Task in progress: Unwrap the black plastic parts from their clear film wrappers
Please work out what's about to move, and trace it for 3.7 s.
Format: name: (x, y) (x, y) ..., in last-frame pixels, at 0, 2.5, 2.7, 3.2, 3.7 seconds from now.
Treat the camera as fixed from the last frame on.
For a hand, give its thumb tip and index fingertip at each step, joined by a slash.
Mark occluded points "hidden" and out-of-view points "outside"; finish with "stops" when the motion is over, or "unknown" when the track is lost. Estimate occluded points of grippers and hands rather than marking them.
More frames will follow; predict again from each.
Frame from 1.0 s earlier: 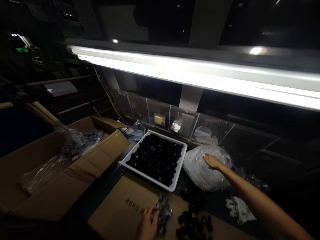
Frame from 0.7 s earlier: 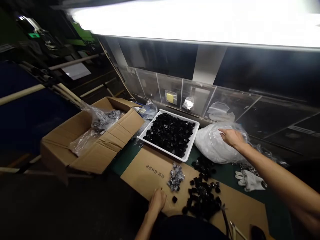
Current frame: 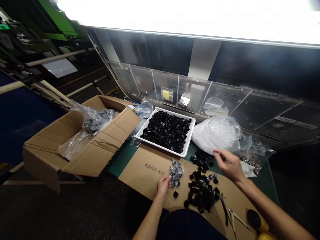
bunch of clear film wrappers: hidden (196, 204) (200, 198) (200, 204) (190, 210)
small black plastic part: (170, 178) (189, 207) (191, 194) (196, 204) (189, 210)
left hand: (172, 175)/(171, 177) (189, 197)/(188, 199) (189, 190)/(188, 191) (193, 190)/(198, 195) (190, 198)/(193, 204)
right hand: (214, 156)/(212, 151) (202, 209)/(198, 200) (204, 205)/(200, 195) (204, 211)/(202, 208) (197, 212)/(193, 213)

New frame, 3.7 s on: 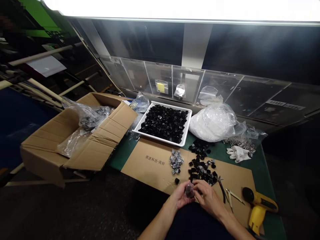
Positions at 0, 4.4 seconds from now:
bunch of clear film wrappers: (190, 191) (185, 181)
left hand: (190, 181)/(193, 187) (185, 173)/(188, 173)
right hand: (196, 191)/(193, 192) (185, 182)/(186, 184)

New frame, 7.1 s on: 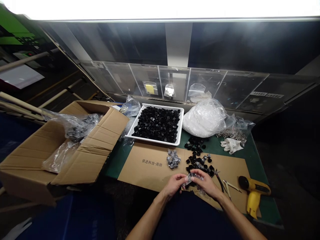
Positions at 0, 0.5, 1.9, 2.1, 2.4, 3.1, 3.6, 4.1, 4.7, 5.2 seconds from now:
bunch of clear film wrappers: (193, 178) (188, 178) (196, 170) (198, 174) (196, 181) (192, 185) (191, 185) (192, 179) (194, 177) (195, 187)
small black plastic part: (186, 181) (177, 184) hidden hidden hidden hidden hidden hidden hidden hidden
small black plastic part: hidden hidden hidden (172, 163) (176, 165) (186, 178) (183, 179) (171, 180) hidden hidden
left hand: (187, 178)/(187, 177) (180, 173)/(180, 181) (176, 167)/(175, 168) (177, 164)/(175, 164) (178, 164)/(176, 166) (187, 179)/(183, 181) (185, 177)/(183, 180) (177, 172)/(174, 176) (179, 167)/(176, 167) (178, 165)/(177, 169)
right hand: (193, 178)/(191, 173) (193, 176)/(191, 171) (200, 166)/(198, 166) (202, 166)/(201, 166) (195, 169)/(194, 172) (190, 174)/(190, 178) (191, 173)/(192, 179) (194, 170)/(197, 177) (197, 170)/(200, 176) (194, 175)/(192, 174)

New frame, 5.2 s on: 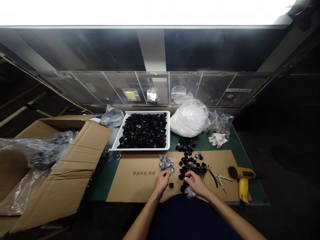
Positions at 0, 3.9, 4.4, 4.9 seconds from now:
bunch of clear film wrappers: (190, 191) hidden (184, 194) (184, 183)

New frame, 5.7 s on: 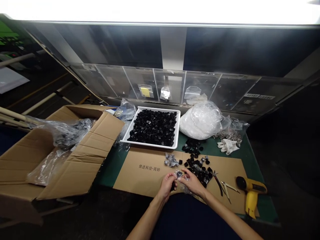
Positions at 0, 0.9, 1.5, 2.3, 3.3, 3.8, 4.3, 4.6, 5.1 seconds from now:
bunch of clear film wrappers: (186, 187) hidden hidden (201, 196) (193, 190) (195, 190) (195, 176) (197, 177) (192, 181)
small black plastic part: (178, 175) (174, 172) (160, 189) hidden hidden hidden hidden hidden hidden
small black plastic part: hidden hidden hidden hidden hidden hidden hidden (174, 160) (185, 170)
left hand: (177, 175)/(176, 174) (179, 171)/(178, 171) (163, 178)/(163, 179) unknown

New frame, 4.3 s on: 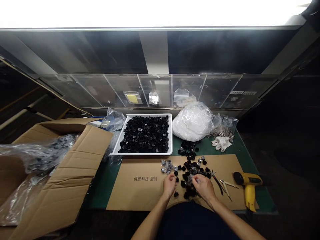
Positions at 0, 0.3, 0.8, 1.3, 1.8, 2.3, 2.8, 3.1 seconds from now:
bunch of clear film wrappers: (194, 182) (196, 183) (192, 187) (195, 194) (196, 191) (194, 184) (196, 190) (192, 193)
small black plastic part: hidden (171, 167) (183, 177) (187, 183) (181, 182) hidden hidden hidden
small black plastic part: hidden hidden hidden hidden hidden (170, 172) (178, 171) (182, 182)
left hand: (175, 176)/(175, 176) (177, 170)/(175, 166) (182, 177)/(181, 172) (190, 184)/(186, 184) (182, 182)/(178, 182) (177, 177)/(174, 174) (176, 168)/(177, 171) (180, 178)/(181, 179)
right hand: (194, 178)/(193, 181) (200, 182)/(198, 182) (188, 172)/(185, 172) (190, 179)/(190, 182) (194, 176)/(193, 180) (196, 177)/(195, 179) (194, 177)/(191, 176) (188, 180)/(187, 183)

